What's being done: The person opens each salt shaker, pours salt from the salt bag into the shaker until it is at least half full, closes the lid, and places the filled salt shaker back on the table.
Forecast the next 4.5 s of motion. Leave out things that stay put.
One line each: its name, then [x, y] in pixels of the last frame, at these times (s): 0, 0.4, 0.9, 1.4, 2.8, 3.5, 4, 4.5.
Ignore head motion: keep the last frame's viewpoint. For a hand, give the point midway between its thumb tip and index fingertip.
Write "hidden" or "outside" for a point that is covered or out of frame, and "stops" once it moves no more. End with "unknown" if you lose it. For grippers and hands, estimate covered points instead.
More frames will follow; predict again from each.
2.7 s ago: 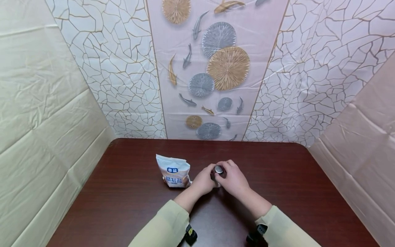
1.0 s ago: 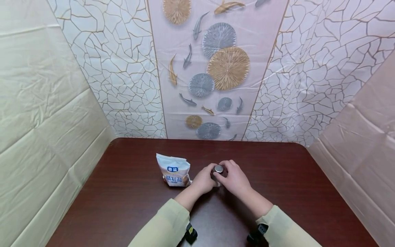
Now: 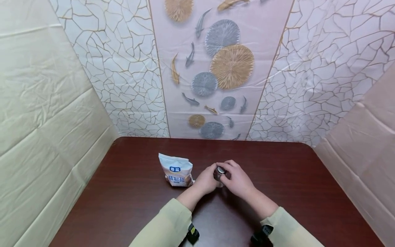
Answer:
metal salt shaker lid: [221, 170] [221, 170] [222, 168] [222, 168] [224, 166] [234, 169] [238, 178] [239, 181]
right hand: [222, 168] [224, 169] [223, 167] [222, 169] [223, 166] [235, 169] [239, 177] [240, 181]

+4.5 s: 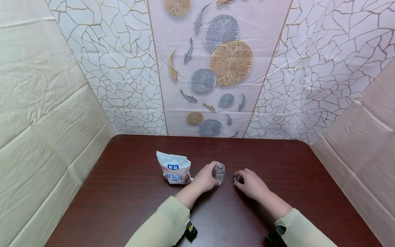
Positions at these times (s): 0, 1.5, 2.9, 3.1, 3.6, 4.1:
left hand: [224, 172] [222, 172] [188, 183] [180, 181] [168, 176] [168, 170]
right hand: [238, 178] [238, 178] [232, 178] [227, 177] [212, 170] [193, 161]

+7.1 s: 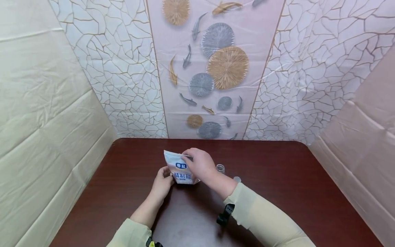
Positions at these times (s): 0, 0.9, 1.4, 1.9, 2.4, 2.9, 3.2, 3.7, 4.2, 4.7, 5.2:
white salt bag with blue lettering: [181, 168] [188, 165] [189, 164] [192, 162] [193, 160] [194, 159] [196, 158] [197, 159] stops
left hand: [175, 170] [188, 173] [194, 173] [195, 173] [195, 170] [194, 167] [193, 168] [191, 166] [188, 164] stops
right hand: [186, 157] [192, 152] [195, 151] [197, 149] [201, 146] [204, 146] [208, 146] [212, 148] [214, 149] stops

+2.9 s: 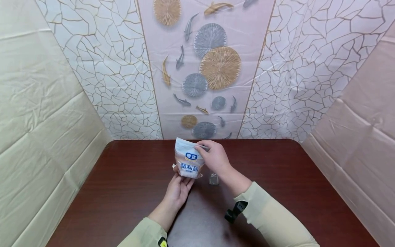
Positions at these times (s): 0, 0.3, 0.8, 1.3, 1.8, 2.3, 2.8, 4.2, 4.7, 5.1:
left hand: [189, 168] [189, 168] [186, 167] [183, 165] [184, 167] [183, 165] [182, 164] [180, 160] stops
right hand: [199, 146] [203, 146] [206, 148] [208, 149] [209, 150] [211, 150] [212, 151] [215, 153] stops

